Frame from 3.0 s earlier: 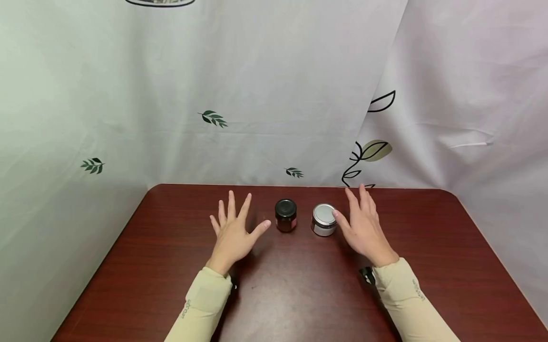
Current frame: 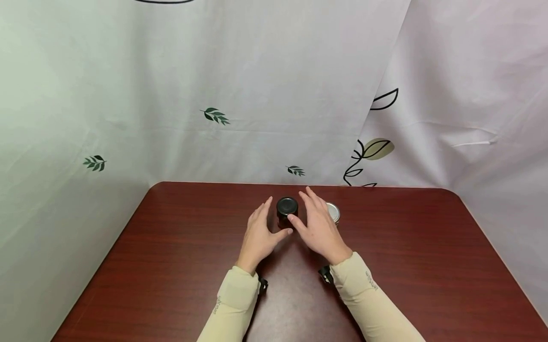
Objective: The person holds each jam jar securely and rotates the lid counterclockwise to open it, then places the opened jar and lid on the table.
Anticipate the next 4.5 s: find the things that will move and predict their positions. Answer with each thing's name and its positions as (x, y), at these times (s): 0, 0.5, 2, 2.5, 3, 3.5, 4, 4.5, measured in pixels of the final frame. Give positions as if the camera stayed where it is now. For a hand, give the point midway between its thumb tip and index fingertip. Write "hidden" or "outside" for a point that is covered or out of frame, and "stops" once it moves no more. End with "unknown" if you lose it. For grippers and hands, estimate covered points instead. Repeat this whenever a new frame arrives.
right hand: (291, 205) (287, 204) (280, 204) stops

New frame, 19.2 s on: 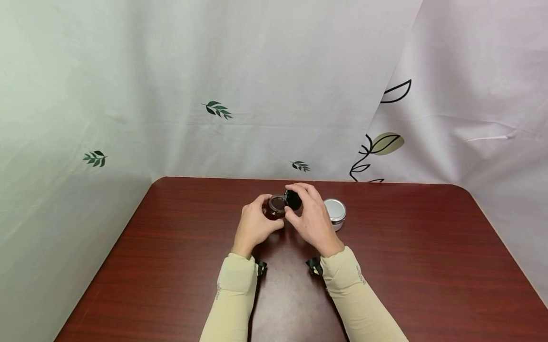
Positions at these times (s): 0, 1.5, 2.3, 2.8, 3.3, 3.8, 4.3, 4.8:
glass jar of dark red jam: (274, 207) (271, 206) (268, 206) (265, 206) (265, 205) (263, 204) stops
black jar lid with white underside: (293, 200) (293, 203) (292, 206) (291, 208) (291, 210) (290, 212) (288, 216) (288, 218)
left hand: (274, 210) (269, 209) (266, 208) (264, 207) stops
right hand: (283, 198) (285, 201) (285, 204) (285, 206) (284, 208) (283, 211) (283, 214) (284, 216)

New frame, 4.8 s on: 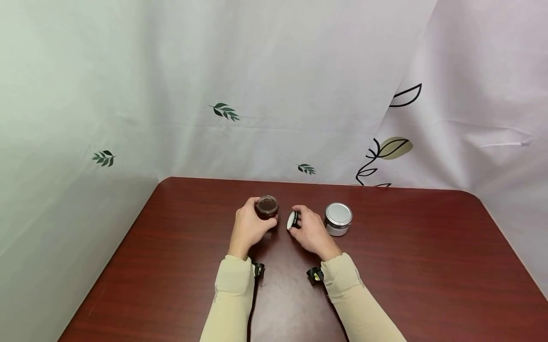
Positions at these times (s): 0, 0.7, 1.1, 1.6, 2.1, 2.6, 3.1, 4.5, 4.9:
left hand: (265, 210) (263, 211) (262, 211) (261, 211) (261, 211) (261, 212) (260, 211) (258, 203) (256, 201)

